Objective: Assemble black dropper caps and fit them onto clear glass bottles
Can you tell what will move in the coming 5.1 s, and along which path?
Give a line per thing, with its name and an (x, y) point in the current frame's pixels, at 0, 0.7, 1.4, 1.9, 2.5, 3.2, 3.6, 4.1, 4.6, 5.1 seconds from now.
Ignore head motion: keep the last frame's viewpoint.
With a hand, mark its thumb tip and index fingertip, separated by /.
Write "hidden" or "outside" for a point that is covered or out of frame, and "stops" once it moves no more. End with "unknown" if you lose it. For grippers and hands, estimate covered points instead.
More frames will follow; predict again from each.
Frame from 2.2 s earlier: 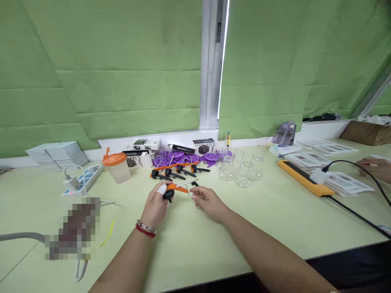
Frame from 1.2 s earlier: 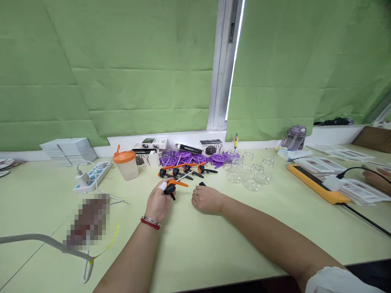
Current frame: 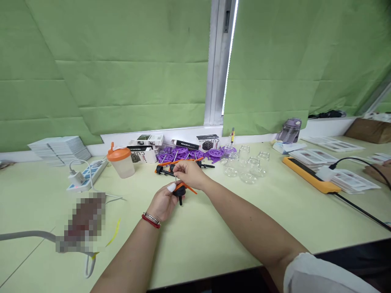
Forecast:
black dropper cap with orange lever: (180, 190) (179, 187) (178, 195) (180, 193) (176, 189) (177, 187) (175, 188) (175, 188) (175, 188) (174, 182)
black plastic tube piece: (201, 180) (201, 180) (201, 180) (201, 180) (203, 179) (197, 192) (194, 193) (193, 193) (191, 194) (188, 194)
left hand: (177, 182)/(182, 180) (175, 180)/(180, 179) (179, 181)/(185, 188) (183, 181)/(185, 185) (183, 188)/(179, 184) (183, 188)/(179, 184) (187, 195)/(179, 183) (187, 195)/(179, 183) (184, 194)/(174, 180) (175, 179)/(173, 175)
right hand: (175, 175)/(174, 173) (177, 194)/(174, 187) (178, 199)/(173, 197) (180, 198)/(177, 192) (208, 182)/(206, 183) (203, 193)/(199, 195) (201, 194)/(197, 195) (200, 195)/(196, 197) (198, 198)/(194, 200) (192, 199)/(189, 200)

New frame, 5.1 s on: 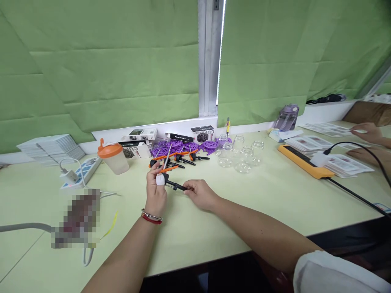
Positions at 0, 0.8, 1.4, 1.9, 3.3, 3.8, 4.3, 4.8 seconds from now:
black dropper cap with orange lever: (164, 177) (164, 170) (170, 170) (174, 177) (180, 183) (179, 183) (178, 182) (178, 186)
black plastic tube piece: (180, 187) (177, 186) (180, 186) (180, 188) (186, 193) stops
left hand: (164, 173)/(163, 170) (183, 191)/(166, 162) (189, 197)/(169, 161) (191, 197)/(173, 164) (192, 198)/(182, 172) (194, 198)/(181, 171) (191, 203)/(181, 171) (191, 200)/(180, 174)
right hand: (185, 192)/(182, 193) (179, 192)/(181, 198) (179, 190)/(182, 195) (180, 192)/(183, 197) (181, 194)/(186, 196) (180, 194)/(185, 196) (181, 195)/(188, 198) (185, 184)/(187, 191)

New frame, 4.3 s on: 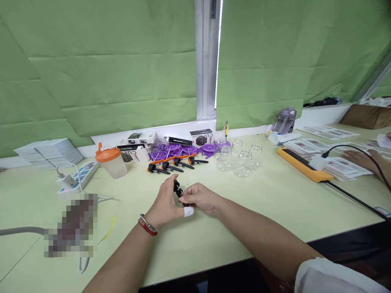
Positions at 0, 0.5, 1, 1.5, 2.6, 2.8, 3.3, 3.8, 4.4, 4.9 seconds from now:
black dropper cap with orange lever: (177, 186) (176, 191) (176, 202) stops
black plastic tube piece: (182, 198) (182, 197) (174, 197) stops
left hand: (189, 208)/(180, 175) (189, 205)/(179, 179) (177, 190)/(178, 190) (177, 187)/(180, 190) (179, 188)/(181, 193) stops
right hand: (179, 200)/(186, 203) (184, 188)/(186, 195) (188, 185)/(186, 183) (186, 185)/(185, 186) (178, 195)/(178, 195) (177, 197)/(179, 194) (177, 198)/(179, 194) (177, 199)/(179, 195) stops

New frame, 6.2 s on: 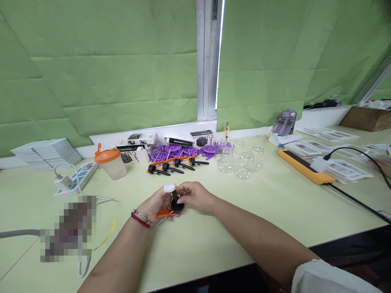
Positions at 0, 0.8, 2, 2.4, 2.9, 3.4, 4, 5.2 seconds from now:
black dropper cap with orange lever: (177, 206) (172, 192) (157, 179) (133, 177) (140, 171) (139, 171) (137, 174) (137, 174)
black plastic tube piece: (174, 195) (165, 188) (175, 180) (147, 180) (153, 175) (154, 175) (152, 177) (152, 177)
left hand: (177, 186)/(184, 195) (167, 185)/(181, 181) (157, 175)/(149, 175) (136, 172)/(136, 174) (140, 171)/(138, 173) (147, 175)/(127, 170) (150, 189)/(134, 185) (153, 194)/(143, 186)
right hand: (177, 204)/(178, 197) (178, 185)/(181, 197) (184, 192)/(183, 178) (186, 193)/(186, 186) unknown

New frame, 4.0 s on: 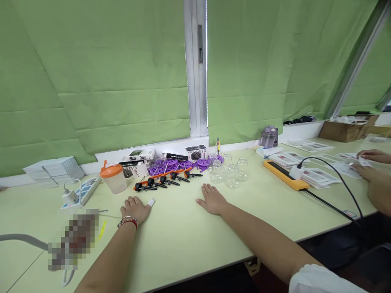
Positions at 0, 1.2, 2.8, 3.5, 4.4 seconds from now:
black dropper cap with orange lever: (188, 173) (187, 174) (177, 197) (162, 197) (166, 198)
clear glass bottle: (232, 177) (232, 177) (232, 177) (232, 174) (183, 196)
left hand: (149, 201)/(135, 197) (152, 205)/(142, 198) (183, 194)/(178, 197) (161, 188)/(164, 195) (165, 187)/(168, 196)
right hand: (196, 198)/(202, 186) (202, 183)/(198, 179) (193, 200)/(186, 193) (224, 179)/(239, 174) (195, 200)/(188, 186)

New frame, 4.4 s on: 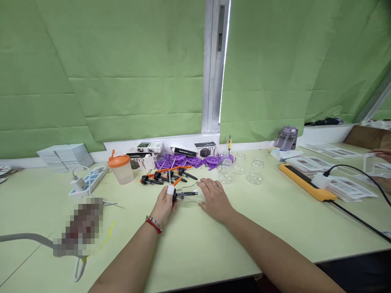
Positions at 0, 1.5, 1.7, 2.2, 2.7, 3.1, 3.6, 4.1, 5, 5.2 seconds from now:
right hand: (203, 200)/(197, 184) (202, 198)/(200, 183) (203, 196)/(202, 181) (204, 190)/(200, 185) (205, 188)/(199, 189) (204, 197)/(200, 182) (203, 201)/(201, 182) (202, 196)/(200, 183) (203, 197)/(200, 184) (203, 193)/(198, 192)

